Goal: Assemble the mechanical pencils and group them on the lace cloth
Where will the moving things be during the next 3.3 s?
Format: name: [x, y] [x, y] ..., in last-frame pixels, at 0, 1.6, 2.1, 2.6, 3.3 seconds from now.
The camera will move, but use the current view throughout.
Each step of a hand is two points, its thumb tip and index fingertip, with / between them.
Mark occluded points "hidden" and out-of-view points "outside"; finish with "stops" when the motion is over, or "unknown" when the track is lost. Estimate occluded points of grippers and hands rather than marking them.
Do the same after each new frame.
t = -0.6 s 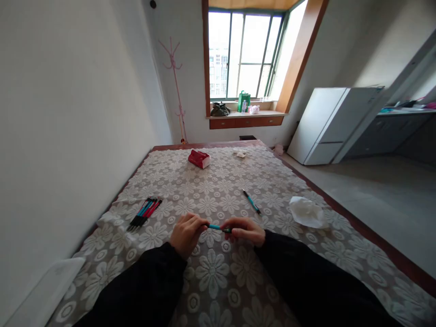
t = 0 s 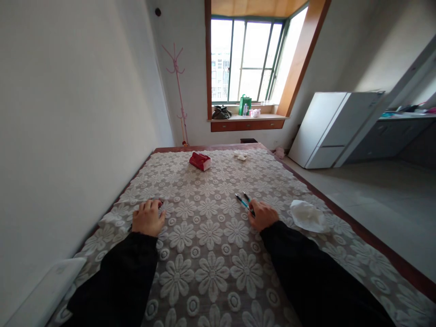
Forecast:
red mechanical pencil: hidden [158, 206] [165, 203] [178, 207] [223, 225]
left hand: [163, 210]/[161, 205] [156, 209]/[159, 204] [166, 203]/[170, 199] [176, 203]/[175, 203] [218, 224]/[215, 215]
right hand: [251, 211]/[251, 208] [244, 231]/[235, 232] unknown

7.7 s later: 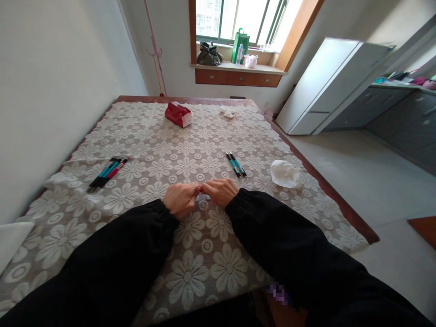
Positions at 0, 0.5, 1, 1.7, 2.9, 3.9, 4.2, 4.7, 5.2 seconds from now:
left hand: [199, 189]/[195, 195] [201, 188]/[200, 188] [202, 189]/[201, 185] [201, 188]/[199, 187] [202, 188]/[201, 186] [197, 185]/[200, 182] stops

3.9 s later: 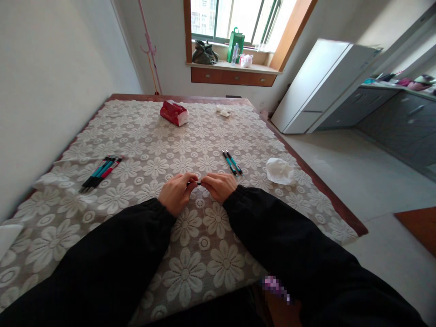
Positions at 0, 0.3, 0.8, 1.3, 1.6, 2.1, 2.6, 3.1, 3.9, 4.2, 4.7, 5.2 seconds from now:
red mechanical pencil: [203, 182] hidden hidden hidden hidden hidden hidden hidden [216, 175] [216, 175] [216, 174] [215, 163]
right hand: [201, 184]/[203, 184] [204, 183]/[199, 182] [201, 184]/[201, 185] [204, 182]/[204, 183] [202, 186]/[203, 186] [206, 185]/[209, 186] [208, 185]/[207, 186] [211, 185]/[207, 186] [221, 177]/[213, 175] [214, 180]/[205, 183] [220, 176]/[213, 175] [212, 181]/[207, 182]

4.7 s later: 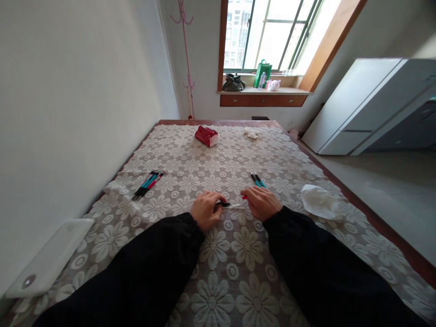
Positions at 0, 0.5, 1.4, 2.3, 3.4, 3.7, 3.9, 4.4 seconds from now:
red mechanical pencil: [245, 197] [244, 186] [244, 183] [244, 184] [242, 192] [245, 194] [247, 191] [225, 201]
right hand: [249, 199]/[241, 198] [241, 204]/[235, 204] [243, 198]/[241, 199] [245, 201]/[242, 201] [246, 196]/[239, 194] [249, 195]/[243, 196] [249, 192]/[243, 189] [240, 202]/[236, 199]

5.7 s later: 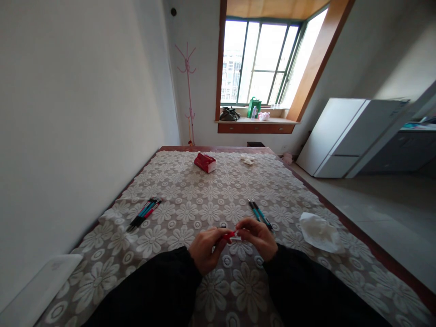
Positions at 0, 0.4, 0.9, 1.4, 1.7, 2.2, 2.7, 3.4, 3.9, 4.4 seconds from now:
red mechanical pencil: [229, 235] [228, 233] [226, 234] [227, 236] [229, 237] [224, 230] [218, 224] [224, 233] [225, 233] [222, 236]
left hand: [227, 243]/[234, 235] [226, 239]/[231, 235] [225, 239]/[229, 237] [227, 240]/[230, 238] [228, 242]/[232, 238] [224, 236]/[226, 230] [221, 230]/[220, 228] [227, 239]/[228, 234] [226, 239]/[228, 236] [224, 241]/[227, 239]
right hand: [238, 232]/[237, 230] [236, 233]/[232, 229] [236, 234]/[233, 235] [241, 227]/[236, 224] [237, 233]/[236, 233] [234, 237]/[231, 226] [239, 228]/[235, 227] [239, 232]/[234, 232] [239, 233]/[233, 233] [245, 222]/[243, 224]

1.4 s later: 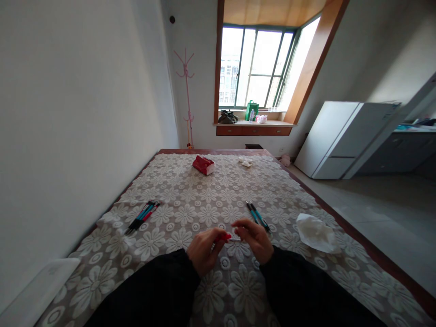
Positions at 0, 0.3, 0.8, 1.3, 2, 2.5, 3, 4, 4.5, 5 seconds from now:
red mechanical pencil: [225, 237] [226, 238] [221, 231] [216, 225] [222, 235] [223, 234] [220, 237] [226, 241] [228, 241] [222, 238]
thin white inner pencil tube: [234, 240] [234, 240] [234, 240] [234, 240] [234, 240] [234, 240] [236, 237] [239, 231] [242, 238] [236, 232]
left hand: [224, 241]/[227, 239] [225, 244]/[230, 239] [222, 237]/[223, 232] [219, 231]/[218, 230] [225, 240]/[226, 235] [224, 241]/[226, 238] [221, 243]/[224, 240] [228, 249]/[232, 241] [226, 246]/[232, 242] [224, 244]/[227, 238]
right hand: [238, 228]/[234, 226] [235, 234]/[234, 234] [231, 238]/[229, 227] [236, 229]/[232, 228] [237, 233]/[232, 234] [237, 234]/[231, 234] [242, 224]/[241, 226] [236, 233]/[235, 236] [233, 242]/[239, 242] [229, 244]/[231, 233]

